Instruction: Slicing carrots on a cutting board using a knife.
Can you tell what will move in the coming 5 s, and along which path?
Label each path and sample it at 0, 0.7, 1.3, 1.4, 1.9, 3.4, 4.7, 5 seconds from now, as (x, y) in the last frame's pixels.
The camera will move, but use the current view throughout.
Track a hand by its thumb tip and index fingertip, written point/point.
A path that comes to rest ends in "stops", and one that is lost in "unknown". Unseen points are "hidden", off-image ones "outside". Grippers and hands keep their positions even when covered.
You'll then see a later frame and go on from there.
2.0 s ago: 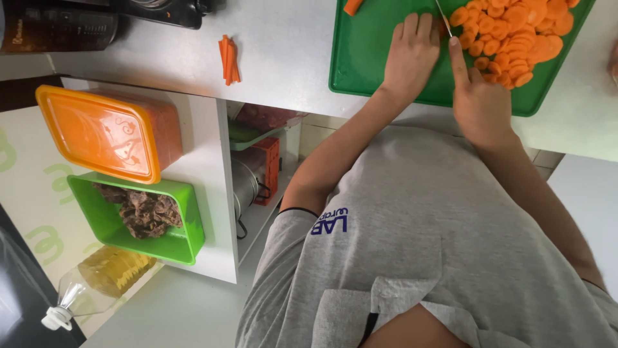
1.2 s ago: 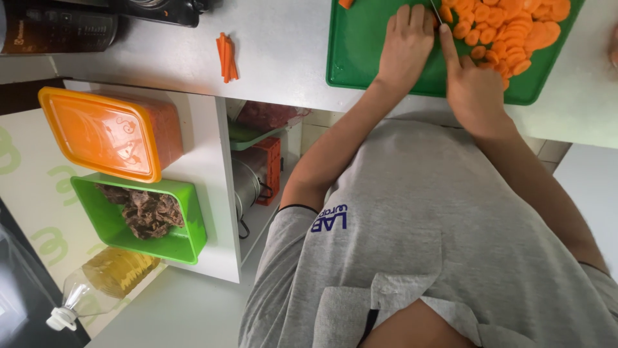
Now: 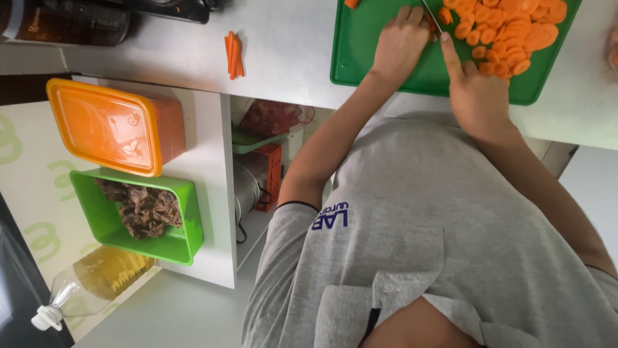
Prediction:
kitchen knife with black handle: (439, 28) (439, 20) (447, 25) (444, 30) (436, 17) (436, 18) (435, 15) (435, 28)
left hand: (430, 36)/(422, 30) (423, 32)/(420, 28) (433, 37)/(424, 22) (430, 35)/(422, 27) (421, 33)/(420, 31) stops
right hand: (462, 76)/(448, 40) (455, 72)/(448, 28) (463, 76)/(461, 34) (458, 82)/(453, 40) (452, 69)/(443, 27) (450, 68)/(445, 26) (451, 68)/(444, 25) (456, 72)/(444, 35)

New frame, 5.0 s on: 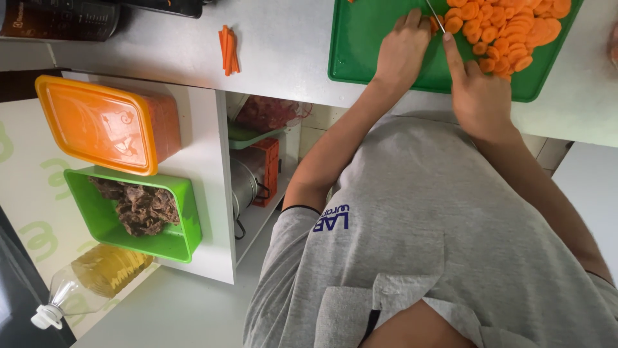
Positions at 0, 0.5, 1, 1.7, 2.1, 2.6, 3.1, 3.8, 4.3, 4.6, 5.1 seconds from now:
short carrot piece: (433, 23) (433, 22) (431, 27) (428, 25) (428, 28) (427, 26) (430, 28) (427, 33) stops
left hand: (426, 31)/(422, 29) (422, 34)/(422, 30) (424, 36)/(424, 33) (419, 38)/(421, 31) (422, 36)/(422, 34) (421, 37)/(421, 35) (417, 40)/(419, 34) (416, 41)/(418, 36) (422, 39)/(419, 36) (414, 41)/(416, 38) (419, 43)/(414, 41)
right hand: (463, 73)/(453, 36) (465, 81)/(448, 41) (463, 79)/(447, 39) (461, 82)/(445, 41) (457, 72)/(457, 27) (454, 75)/(443, 32) (462, 83)/(442, 42) (467, 82)/(443, 44) (466, 73)/(449, 39) (462, 81)/(441, 41) (462, 78)/(441, 40)

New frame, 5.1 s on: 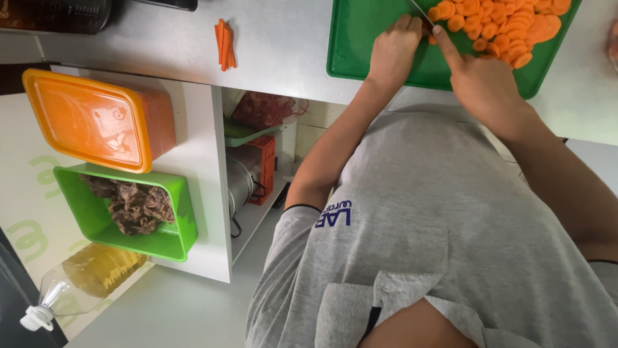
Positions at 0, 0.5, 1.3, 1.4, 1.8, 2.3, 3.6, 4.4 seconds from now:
kitchen knife with black handle: (431, 24) (452, 40) (570, 49) (592, 45) outside (518, 11) (458, 11) outside
long peeled carrot: hidden hidden outside outside outside hidden (371, 5) (390, 2)
pile of carrot slices: (504, 24) (504, 24) outside outside outside outside stops
left hand: (418, 34)/(412, 32) (422, 27)/(425, 22) outside outside outside outside outside outside
right hand: (460, 68)/(439, 29) (491, 89)/(465, 41) (549, 85)/(584, 49) (571, 77)/outside outside (532, 58)/(555, 1) (455, 71)/(471, 16) (440, 23)/(458, 11)

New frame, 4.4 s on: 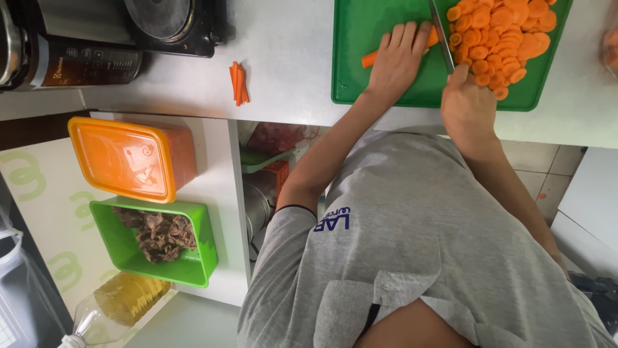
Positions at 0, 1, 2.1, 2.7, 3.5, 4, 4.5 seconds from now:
kitchen knife with black handle: (447, 58) (444, 53) (446, 60) (440, 47) (434, 48) (438, 63) (436, 48)
left hand: (425, 47)/(426, 19) (419, 50)/(421, 28) (422, 51)/(422, 29) (418, 50)/(420, 28) (419, 56)/(417, 37) stops
right hand: (448, 80)/(464, 70) (444, 73)/(455, 75) (450, 89)/(457, 84) (443, 71)/(453, 59) (436, 79)/(445, 63) (443, 84)/(450, 87) (438, 72)/(451, 57)

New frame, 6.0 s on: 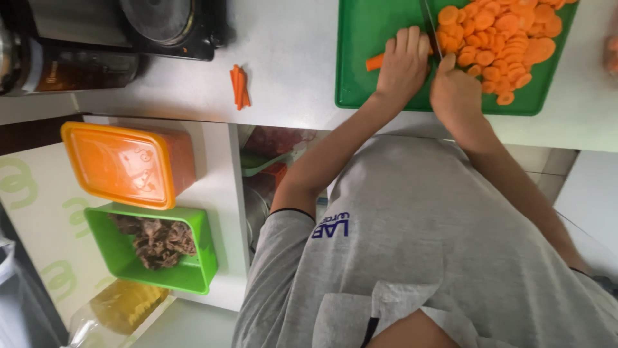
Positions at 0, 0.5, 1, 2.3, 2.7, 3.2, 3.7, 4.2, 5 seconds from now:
left hand: (420, 54)/(419, 41) (423, 55)/(416, 40) (421, 53)/(416, 35) (418, 63)/(415, 43) (423, 64)/(416, 46) (423, 61)/(417, 45) (422, 62)/(417, 49) (413, 59)/(408, 31) (414, 61)/(408, 41)
right hand: (443, 73)/(454, 53) (443, 79)/(448, 71) (437, 68)/(451, 56) (440, 79)/(452, 72) (440, 75)/(452, 70) (444, 78)/(456, 67) (437, 77)/(446, 66) (442, 72)/(456, 63) (435, 78)/(447, 60)

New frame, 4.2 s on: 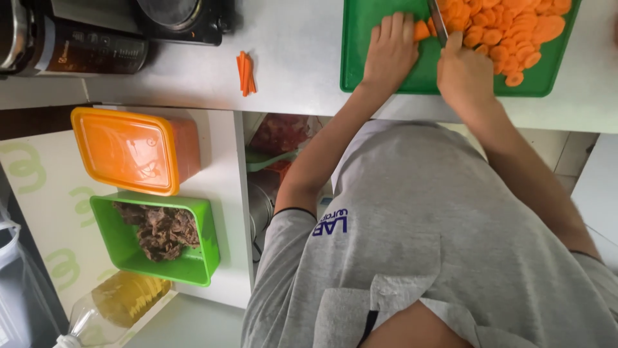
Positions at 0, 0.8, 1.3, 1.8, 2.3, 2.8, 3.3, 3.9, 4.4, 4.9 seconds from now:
kitchen knife with black handle: (441, 32) (432, 37) (430, 36) (425, 41) (424, 38) (424, 35) (429, 34) (427, 47) (421, 42) (435, 34)
left hand: (412, 41)/(408, 12) (413, 43)/(408, 22) (411, 41)/(406, 24) (410, 50)/(406, 29) (409, 44)/(404, 27) (408, 44)/(405, 27) (407, 48)/(405, 26) (407, 48)/(404, 28) (408, 51)/(403, 31) (404, 52)/(401, 26)
right hand: (441, 55)/(456, 46) (434, 63)/(446, 44) (435, 61)/(446, 47) (434, 65)/(443, 46) (431, 65)/(439, 50) (427, 64)/(439, 45) (427, 54)/(442, 48) (436, 75)/(443, 74) (429, 67)/(436, 54) (435, 47)/(448, 33)

